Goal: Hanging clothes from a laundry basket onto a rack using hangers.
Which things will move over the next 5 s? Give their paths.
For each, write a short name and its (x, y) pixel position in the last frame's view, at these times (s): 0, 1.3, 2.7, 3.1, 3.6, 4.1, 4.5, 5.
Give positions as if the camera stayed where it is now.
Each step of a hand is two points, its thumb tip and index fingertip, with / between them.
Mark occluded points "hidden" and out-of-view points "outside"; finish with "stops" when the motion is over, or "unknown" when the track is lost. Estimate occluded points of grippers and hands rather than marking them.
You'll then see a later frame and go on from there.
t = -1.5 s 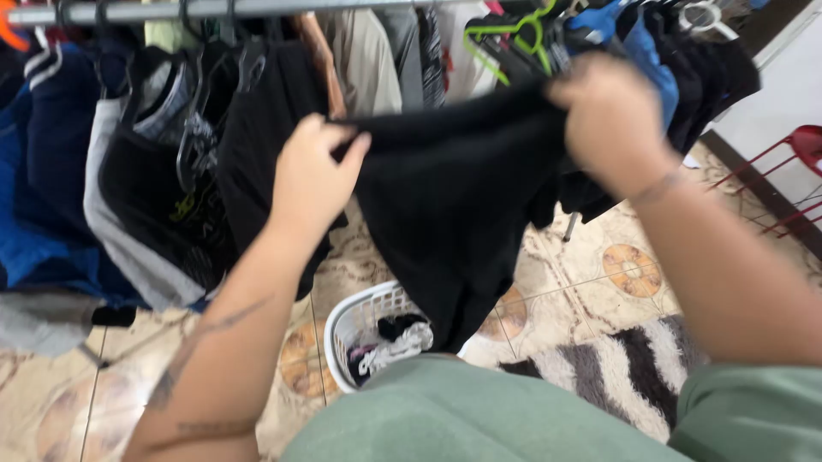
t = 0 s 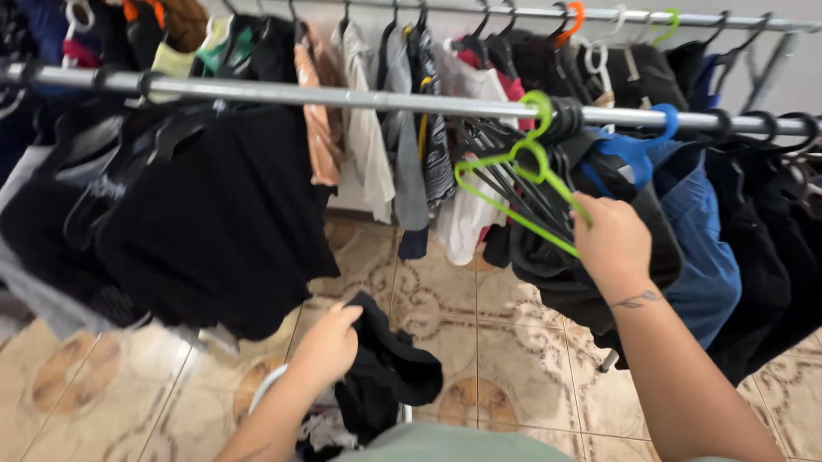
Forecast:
black long-sleeved top: (383, 370) (322, 357) (352, 345) (354, 339) (378, 271) (410, 256) (346, 243) (314, 263)
lime green hanger: (527, 180) (294, 322) (252, 345) (263, 302) (337, 187) (337, 130) (295, 104) (295, 104)
left hand: (348, 327)/(360, 308) (268, 330)/(258, 306) (204, 386)/(211, 371) (196, 343)/(198, 322) (216, 313)/(236, 285) (292, 247)/(283, 206) (300, 180)/(253, 165) (267, 194)/(248, 163)
right hand: (575, 212)/(574, 199) (401, 330)/(377, 318) (374, 260)/(342, 260) (354, 323)/(343, 296) (410, 226)/(409, 211) (413, 228)/(420, 204) (304, 206)/(306, 190) (253, 241)/(252, 221)

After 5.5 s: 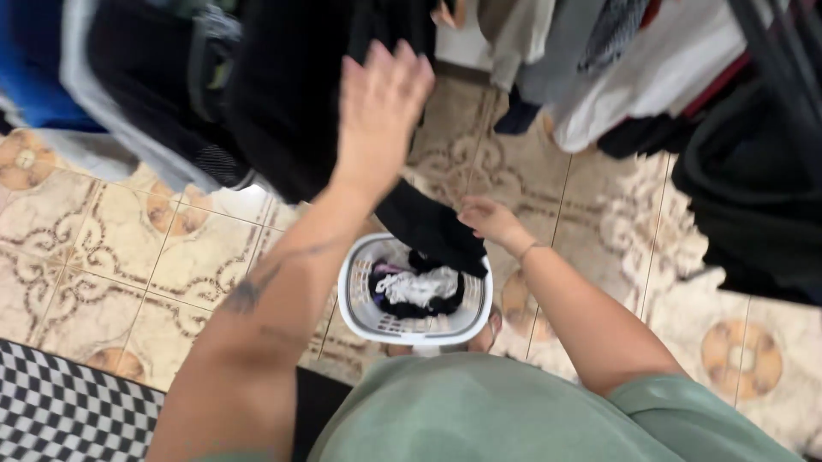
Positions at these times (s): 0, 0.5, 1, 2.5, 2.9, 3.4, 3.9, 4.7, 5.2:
black long-sleeved top: (398, 180) (451, 209) (433, 233) (395, 87) stops
white tank top: (419, 286) (419, 286) (419, 286) (462, 296) (492, 313) (522, 349) outside hidden outside
left hand: (398, 110)/(419, 61) (446, 294)/(442, 285) (450, 244)/(442, 236) (453, 319)/(448, 314) (461, 347)/(475, 334) (418, 324)/(425, 309) (535, 390)/(566, 335) (415, 298)/(421, 280) (541, 310)/(534, 285)
right hand: (461, 216)/(461, 201) (488, 283)/(500, 253) (492, 242)/(492, 235) (480, 310)/(485, 287) (511, 323)/(513, 315) (599, 342)/(606, 329) (552, 373)/(503, 356) outside outside

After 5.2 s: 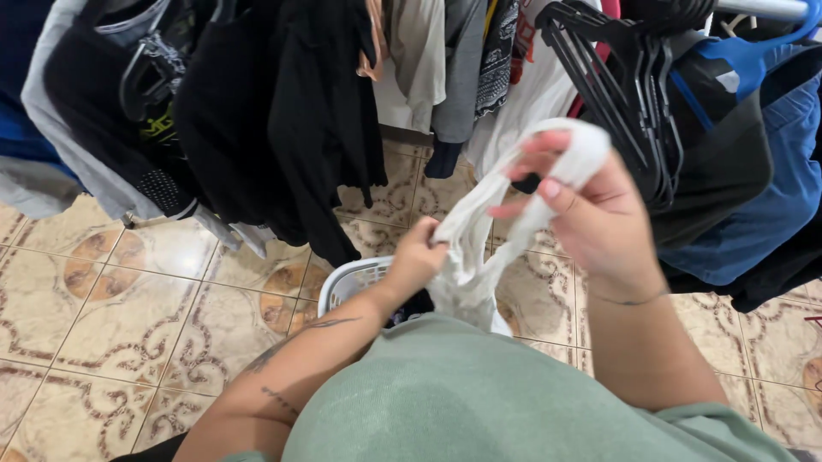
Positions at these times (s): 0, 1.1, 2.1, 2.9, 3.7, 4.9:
white tank top: (482, 244) (415, 246) (476, 253) (418, 230) (368, 232) (358, 248)
black plastic hanger: hidden hidden (657, 76) (599, 136) (499, 151) (278, 146)
left hand: (450, 242)/(446, 230) (348, 232)/(364, 215) (513, 196)/(518, 187) (394, 140)/(396, 114) (380, 169)/(362, 155) (149, 228)/(153, 217)
right hand: (561, 187)/(541, 140) (548, 201)/(539, 169) (643, 145)/(673, 117) (691, 188)/(681, 174) (591, 169)/(585, 157) (504, 201)/(509, 208)

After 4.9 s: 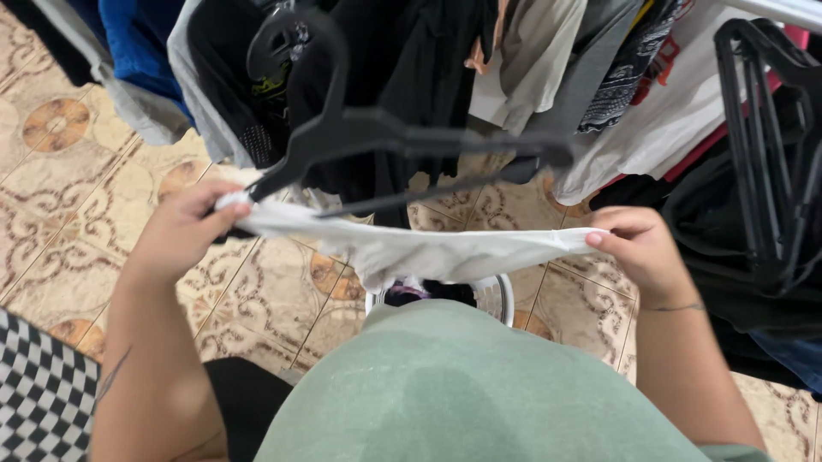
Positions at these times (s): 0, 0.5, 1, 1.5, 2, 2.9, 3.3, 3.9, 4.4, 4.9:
white tank top: (417, 250) (431, 273) (423, 255) (489, 209) (461, 160) (474, 162) stops
black plastic hanger: (366, 144) (391, 213) (455, 134) (577, 43) (476, 1) hidden hidden hidden hidden (488, 142)
purple and pink tie-dye garment: (407, 290) (407, 290) (407, 290) (407, 290) (407, 290) (407, 290) (407, 290) (426, 309) (490, 327) (474, 304)
left hand: (241, 207)/(245, 197) (276, 239)/(285, 229) (336, 162)/(335, 142) (461, 217)/(459, 186) (440, 230)/(436, 210) (416, 330)/(414, 316) (441, 334)/(437, 326) (434, 312)/(428, 308) (502, 350)/(505, 341) (516, 292)/(517, 276)
right hand: (590, 237)/(593, 245) (551, 195)/(548, 210) (565, 203)/(546, 182) (570, 135)/(558, 117) (456, 66)/(470, 37) (515, 290)/(517, 280) (487, 337)/(489, 326) (465, 318)/(467, 306) (497, 363)/(507, 331) (472, 322)/(474, 305)

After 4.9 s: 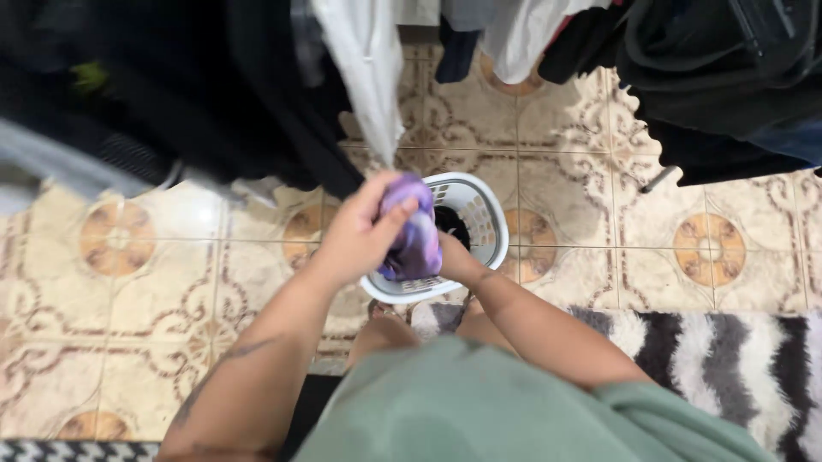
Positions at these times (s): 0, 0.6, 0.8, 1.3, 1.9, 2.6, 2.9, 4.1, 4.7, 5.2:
purple and pink tie-dye garment: (411, 231) (380, 209) (444, 182) (471, 164) (458, 120) (433, 119) (408, 106) (446, 131) (459, 157) (398, 85)
left hand: (410, 207)/(410, 185) (197, 221)/(182, 209) (336, 222)/(354, 243) (360, 151)/(330, 109) (317, 100)/(298, 71) (230, 99)/(190, 44) (278, 92)/outside (292, 136)/(247, 95) (347, 110)/(358, 98) outside
right hand: (416, 251)/(413, 232) (500, 156)/(449, 171) (462, 130)/(408, 135) (482, 169)/(441, 136) (608, 35)/(600, 19) outside outside (519, 31)/(494, 35) (480, 101)/(479, 83) (445, 112)/(436, 129)

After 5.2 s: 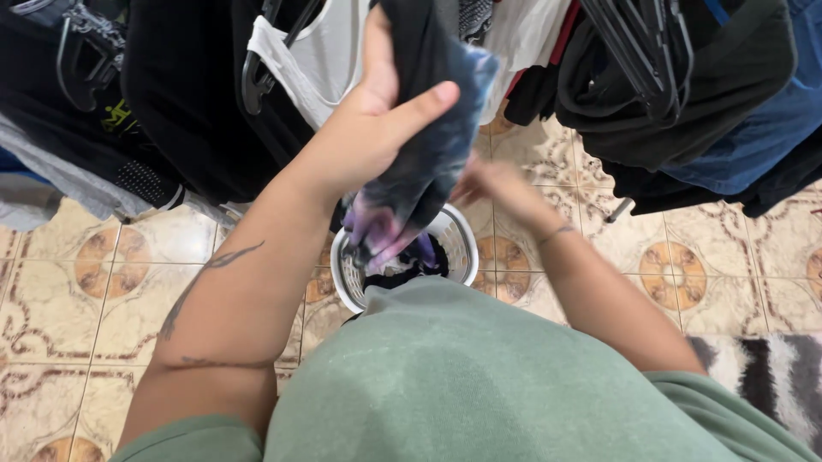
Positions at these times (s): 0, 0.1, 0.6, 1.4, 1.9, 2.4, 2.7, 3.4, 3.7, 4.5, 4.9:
purple and pink tie-dye garment: (417, 135) (421, 136) (295, 155) (340, 192) (303, 150) (292, 118) (310, 120) (391, 177) (421, 186) (481, 204) (505, 205)
left hand: (447, 86)/outside (456, 90)/outside (116, 73)/(1, 35) (149, 161)/(125, 140) (102, 126)/(17, 93) (21, 131)/outside (66, 118)/(13, 51) (404, 188)/(374, 88) (433, 189)/(442, 113) (427, 208)/(422, 209) (450, 238)/(446, 220)
right hand: (468, 159)/(456, 172) (428, 198)/(412, 194) (476, 245)/(474, 234) (486, 136)/(472, 113) (494, 86)/(523, 91) (528, 78)/(571, 33) (560, 54)/(571, 51) (442, 133)/(430, 137) (451, 186)/(439, 173) (551, 123)/(502, 127) (582, 151)/(520, 149)

